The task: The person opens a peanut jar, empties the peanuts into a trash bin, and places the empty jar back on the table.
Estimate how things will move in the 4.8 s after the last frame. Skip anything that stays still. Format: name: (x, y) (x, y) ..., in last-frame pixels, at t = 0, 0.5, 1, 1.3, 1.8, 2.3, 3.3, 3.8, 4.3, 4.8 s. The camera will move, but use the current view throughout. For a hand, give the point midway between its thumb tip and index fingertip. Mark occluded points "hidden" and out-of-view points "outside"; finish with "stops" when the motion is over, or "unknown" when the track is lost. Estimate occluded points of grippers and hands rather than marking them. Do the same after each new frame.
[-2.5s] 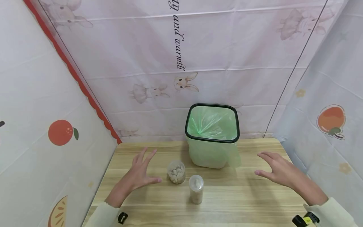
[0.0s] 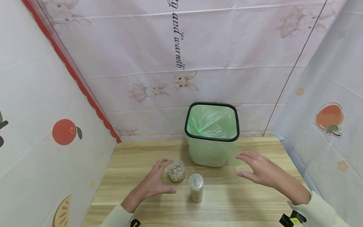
left hand: (172, 175) (175, 178) (178, 180) (179, 181) (181, 182) (183, 184) (193, 186) (196, 186) stops
right hand: (234, 165) (229, 168) (223, 170) (216, 174) (209, 177) (203, 180) (194, 183) (189, 185) stops

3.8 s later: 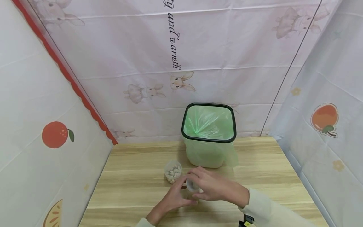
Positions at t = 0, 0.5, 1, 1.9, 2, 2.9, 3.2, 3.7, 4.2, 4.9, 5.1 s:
right hand: (186, 187) (185, 187) (186, 187) (189, 185) (189, 185) (193, 183) (193, 184) (194, 186) (193, 185) (193, 189) (193, 189)

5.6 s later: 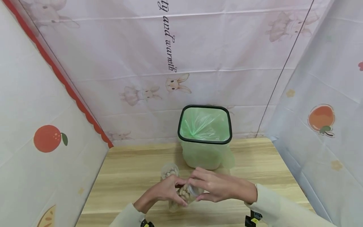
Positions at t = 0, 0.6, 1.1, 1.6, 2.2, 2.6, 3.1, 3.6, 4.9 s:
tall clear peanut jar: (183, 195) (183, 186) (184, 180) (184, 182) (183, 184) (183, 178) stops
clear round jar lid: (196, 188) (196, 178) (198, 171) (199, 175) (196, 178) (197, 172) (198, 170) (199, 173) (201, 171)
left hand: (188, 197) (189, 187) (190, 180) (190, 184) (189, 182) (189, 179) (188, 177) (189, 179) (191, 179)
right hand: (188, 193) (188, 178) (191, 172) (190, 176) (189, 180) (188, 171) (191, 171) stops

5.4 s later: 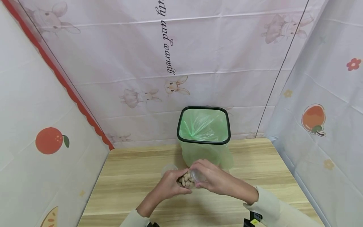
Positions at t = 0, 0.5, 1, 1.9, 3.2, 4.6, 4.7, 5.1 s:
tall clear peanut jar: (185, 181) (185, 180) (185, 178) (183, 184) (185, 180) (185, 176) (185, 176) (184, 173)
clear round jar lid: (198, 175) (198, 174) (199, 171) (198, 179) (199, 172) (203, 166) (204, 166) (207, 167)
right hand: (190, 178) (187, 175) (191, 172) (190, 182) (192, 172) (196, 167) (196, 166) (199, 167)

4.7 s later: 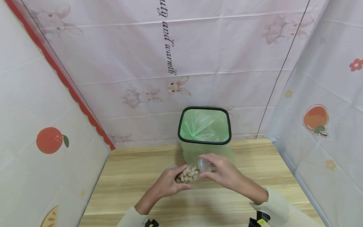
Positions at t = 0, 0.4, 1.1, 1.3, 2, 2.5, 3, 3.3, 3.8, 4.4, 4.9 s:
tall clear peanut jar: (185, 175) (184, 172) (182, 166) (182, 164) (180, 161) (178, 159) (177, 155) (177, 153) (175, 149) (174, 146) (174, 144)
clear round jar lid: (205, 166) (207, 167) (213, 177) (215, 181) (216, 195) (217, 199) (218, 201) stops
left hand: (189, 176) (188, 174) (185, 165) (184, 164) (182, 161) (180, 159) (179, 154) (179, 152) (178, 149) (176, 146) (176, 144)
right hand: (197, 166) (200, 167) (205, 177) (207, 181) (211, 194) (212, 200) (212, 202) (212, 203) (211, 202) (225, 175) (235, 162)

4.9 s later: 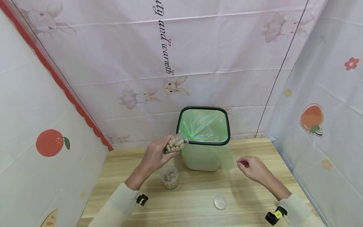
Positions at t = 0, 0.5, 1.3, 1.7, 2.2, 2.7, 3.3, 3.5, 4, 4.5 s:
tall clear peanut jar: (172, 146) (171, 142) (171, 136) (172, 133) (171, 131) (171, 130) (172, 129) (171, 129) (171, 128) (169, 126)
left hand: (174, 146) (172, 143) (173, 137) (173, 134) (172, 132) (171, 131) (172, 130) stops
right hand: (235, 163) (239, 147) (237, 135) (233, 128) (229, 125) stops

